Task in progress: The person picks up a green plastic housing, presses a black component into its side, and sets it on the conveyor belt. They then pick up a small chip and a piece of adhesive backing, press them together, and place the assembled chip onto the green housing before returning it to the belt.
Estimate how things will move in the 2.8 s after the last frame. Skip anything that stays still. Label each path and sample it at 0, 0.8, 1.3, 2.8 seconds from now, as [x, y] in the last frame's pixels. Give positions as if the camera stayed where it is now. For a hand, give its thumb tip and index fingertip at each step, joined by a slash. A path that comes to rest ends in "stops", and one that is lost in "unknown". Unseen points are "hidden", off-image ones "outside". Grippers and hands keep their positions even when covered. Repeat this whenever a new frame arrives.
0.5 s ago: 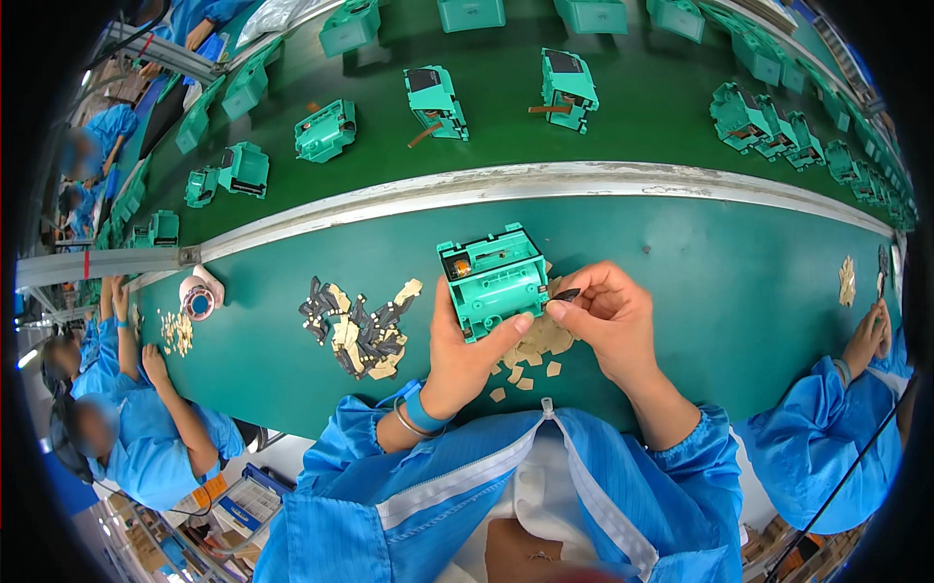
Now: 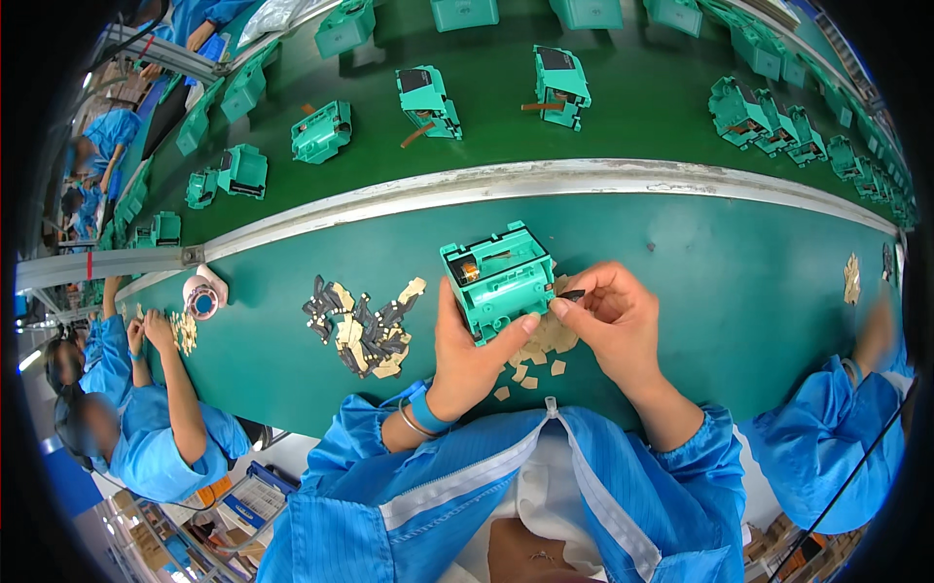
green plastic housing: [499, 281] [519, 289] [525, 291] [517, 293]
small black adhesive piece: [571, 296] [545, 327] [540, 329] [536, 327]
left hand: [532, 319]/[494, 271] [501, 318]/[522, 282] [486, 315]/[524, 289] [479, 314]/[518, 276]
right hand: [558, 305]/[570, 293] [560, 319]/[565, 310] [557, 325]/[572, 314] [566, 316]/[555, 326]

